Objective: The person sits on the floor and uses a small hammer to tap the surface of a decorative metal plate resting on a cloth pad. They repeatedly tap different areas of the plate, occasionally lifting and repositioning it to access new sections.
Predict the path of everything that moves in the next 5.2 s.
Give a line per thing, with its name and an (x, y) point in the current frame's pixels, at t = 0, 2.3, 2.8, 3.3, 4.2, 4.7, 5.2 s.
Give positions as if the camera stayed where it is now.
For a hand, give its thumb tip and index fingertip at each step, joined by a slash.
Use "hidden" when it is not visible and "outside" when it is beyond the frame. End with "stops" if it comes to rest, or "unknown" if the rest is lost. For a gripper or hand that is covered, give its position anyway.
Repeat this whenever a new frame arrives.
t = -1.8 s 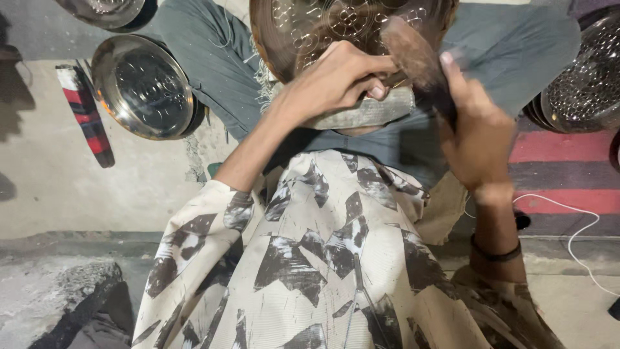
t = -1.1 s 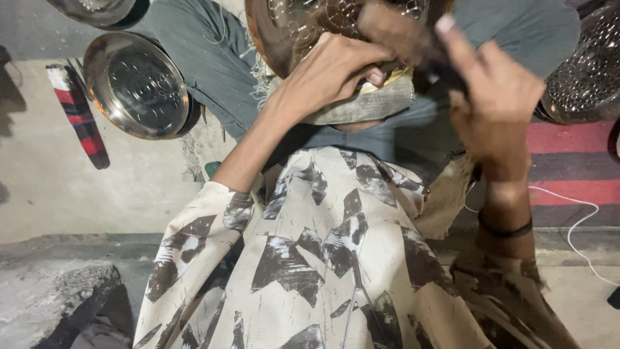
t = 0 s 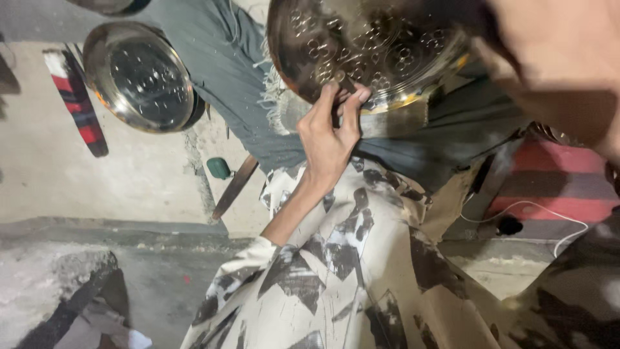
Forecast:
engraved metal plate with scalloped gold rim: (370, 41) (375, 59) stops
flat wooden mallet stick: (465, 14) hidden (535, 83) (575, 86) (496, 119) (511, 110) (444, 76)
small metal punch: (339, 82) hidden (392, 85) (402, 80) (413, 102) (415, 91) (406, 96)
left hand: (357, 91)/(349, 78) (231, 29)/(226, 36) (388, 98)/(405, 68) (391, 95)/(400, 68) (382, 105)/(415, 95) (388, 97)/(409, 84) (386, 98)/(408, 82)

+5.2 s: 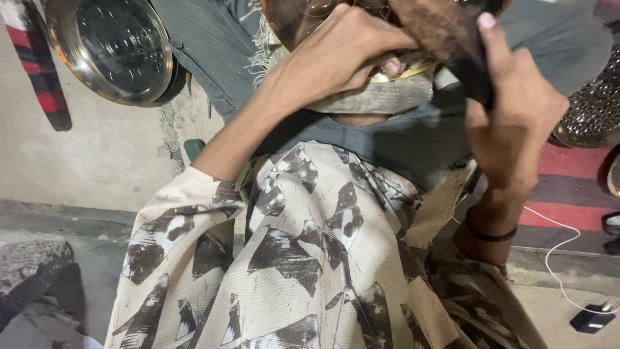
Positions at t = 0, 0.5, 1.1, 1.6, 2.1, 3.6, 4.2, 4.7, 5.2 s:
engraved metal plate with scalloped gold rim: (373, 10) (373, 10) (373, 10) (373, 10) (373, 10) (373, 10) (373, 10) (373, 10) (368, 27)
flat wooden mallet stick: (453, 41) (425, 16) outside (550, 31) (446, 58) (427, 29) outside (556, 34) (567, 34)
small metal punch: (412, 56) (396, 41) (377, 23) (412, 40) (406, 61) hidden (344, 33) outside (298, 3)
left hand: (389, 60)/(416, 39) (368, 47)/(384, 19) (368, 43)/(376, 14) (386, 59)/(408, 29) (383, 62)/(410, 48) (364, 53)/(399, 31) (345, 46)/(341, 24) outside outside
right hand: (488, 82)/(530, 12) (497, 59)/outside (530, 53)/outside (484, 75)/(512, 25) (463, 101)/(499, 61) (468, 76)/(474, 4) (478, 52)/outside (480, 58)/outside outside

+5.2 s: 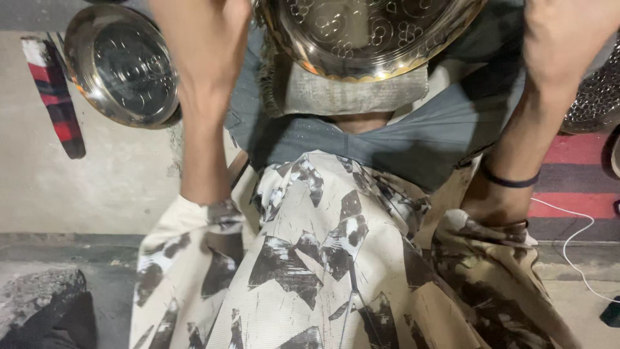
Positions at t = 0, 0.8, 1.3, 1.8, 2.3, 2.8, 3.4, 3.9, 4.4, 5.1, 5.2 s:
engraved metal plate with scalloped gold rim: (368, 25) outside stops
flat wooden mallet stick: (562, 13) (582, 10) (475, 15) (474, 45) (537, 46) (502, 19) (409, 0) outside (449, 28) (523, 43) (548, 42)
small metal punch: (302, 6) (423, 20) (430, 31) (430, 48) (430, 28) (425, 40) (389, 32) (386, 20) (420, 41) (427, 34) (427, 39)
left hand: outside/(218, 2) (406, 38)/(421, 2) (409, 44)/(429, 16) (405, 50)/(446, 28) (413, 40)/(431, 10) (401, 46)/(423, 23) (378, 41)/(385, 14) (381, 37)/(388, 11) (412, 48)/(425, 19) (405, 48)/(426, 20) (403, 50)/(423, 25)
right hand: outside (520, 43)/outside (517, 53)/outside (497, 72)/(542, 38) (493, 83)/(558, 37) (503, 50)/outside (499, 29)/outside (509, 30)/outside (502, 78)/(502, 11) (491, 73)/(546, 26) (521, 65)/(584, 30)

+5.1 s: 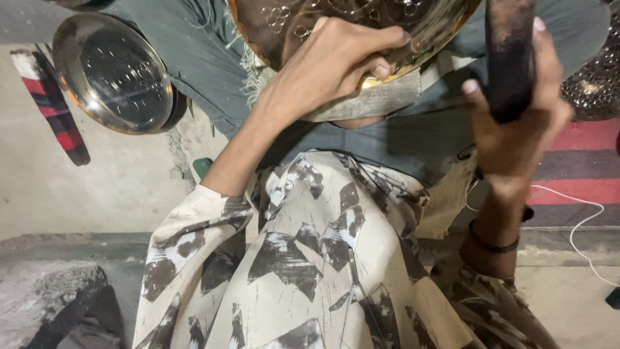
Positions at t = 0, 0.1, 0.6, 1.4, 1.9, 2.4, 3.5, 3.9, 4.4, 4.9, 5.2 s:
flat wooden mallet stick: (510, 56) (539, 53) (452, 34) (385, 19) (442, 40) (528, 78) (481, 38) (433, 10) (504, 27) (520, 84) (427, 70)
small metal punch: (407, 50) (407, 55) (400, 53) (398, 52) (397, 51) (403, 75) (387, 45) (342, 40) (388, 46) (390, 70) (390, 79)
left hand: (386, 64)/(405, 36) (383, 65)/(402, 41) (369, 59)/(390, 44) (355, 55)/(355, 33) (383, 64)/(396, 38) (373, 77)/(400, 62) (352, 65)/(376, 35) (344, 60)/(343, 39) (358, 63)/(381, 38) (359, 73)/(390, 59) (366, 79)/(388, 63)
right hand: (479, 84)/(531, 44) (511, 75)/(576, 43) (474, 82)/(477, 19) (476, 49)/outside (471, 63)/(493, 18) (448, 102)/(493, 57) (462, 79)/(441, 17) (470, 44)/outside (451, 52)/(472, 8) (450, 94)/(553, 60) (428, 121)/(471, 88)

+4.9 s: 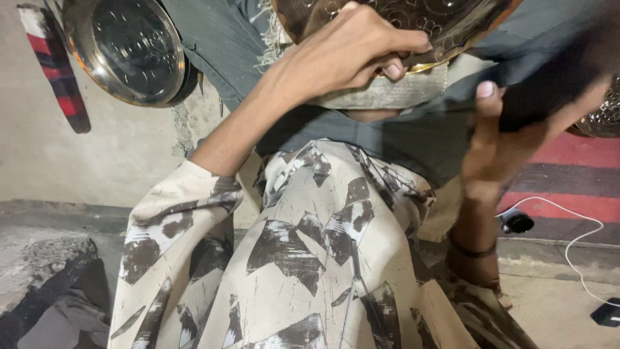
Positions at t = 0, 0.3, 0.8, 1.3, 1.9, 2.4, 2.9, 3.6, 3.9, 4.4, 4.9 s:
engraved metal plate with scalloped gold rim: (392, 14) (392, 14) (392, 14) (392, 14) (392, 14) (392, 14) outside outside stops
flat wooden mallet stick: (557, 82) (454, 63) (599, 85) (600, 15) outside (524, 1) outside (606, 59) outside (610, 43) (604, 46)
small metal punch: (420, 57) (419, 66) (424, 48) (424, 37) (374, 17) (279, 15) outside (439, 14) (442, 19) (447, 25) (453, 45)
left hand: (386, 58)/(423, 44) (393, 64)/(419, 49) (391, 50)/(421, 36) (372, 47)/(411, 32) (361, 40)/(364, 7) (297, 14)/(291, 8) outside (426, 34)/outside (427, 44)/(439, 2) (431, 45)/(444, 11) (420, 48)/(449, 34)
right hand: (481, 88)/(597, 59) (448, 117)/(499, 85) (537, 73)/outside (493, 69)/(495, 3) (508, 51)/outside (492, 33)/outside outside (535, 76)/(605, 34) (519, 64)/outside (527, 92)/(527, 19) (521, 85)/(542, 30)

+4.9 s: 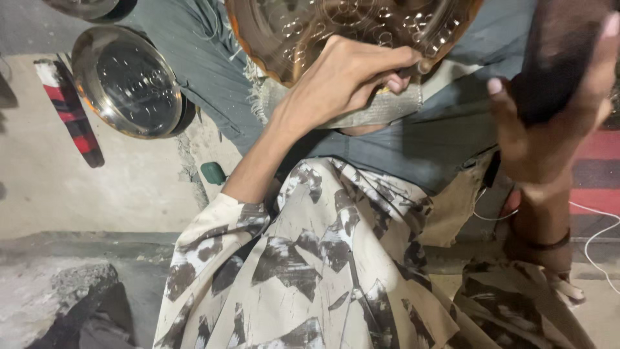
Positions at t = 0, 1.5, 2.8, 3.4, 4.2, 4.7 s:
flat wooden mallet stick: (562, 58) (376, 32) (454, 49) (593, 50) (370, 33) (372, 39)
small metal punch: (417, 69) (371, 61) (400, 61) (396, 55) (358, 65) hidden
left hand: (386, 74)/(410, 59) (364, 65)/(367, 50) (387, 76)/(396, 52) (382, 71)/(392, 42) (353, 72)/(359, 62) (344, 71)/(351, 64)
right hand: (493, 97)/(497, 49) (460, 51)/(428, 16) (477, 94)/(464, 29) (532, 82)/(573, 53) (457, 60)/(404, 11) (455, 66)/(414, 13)

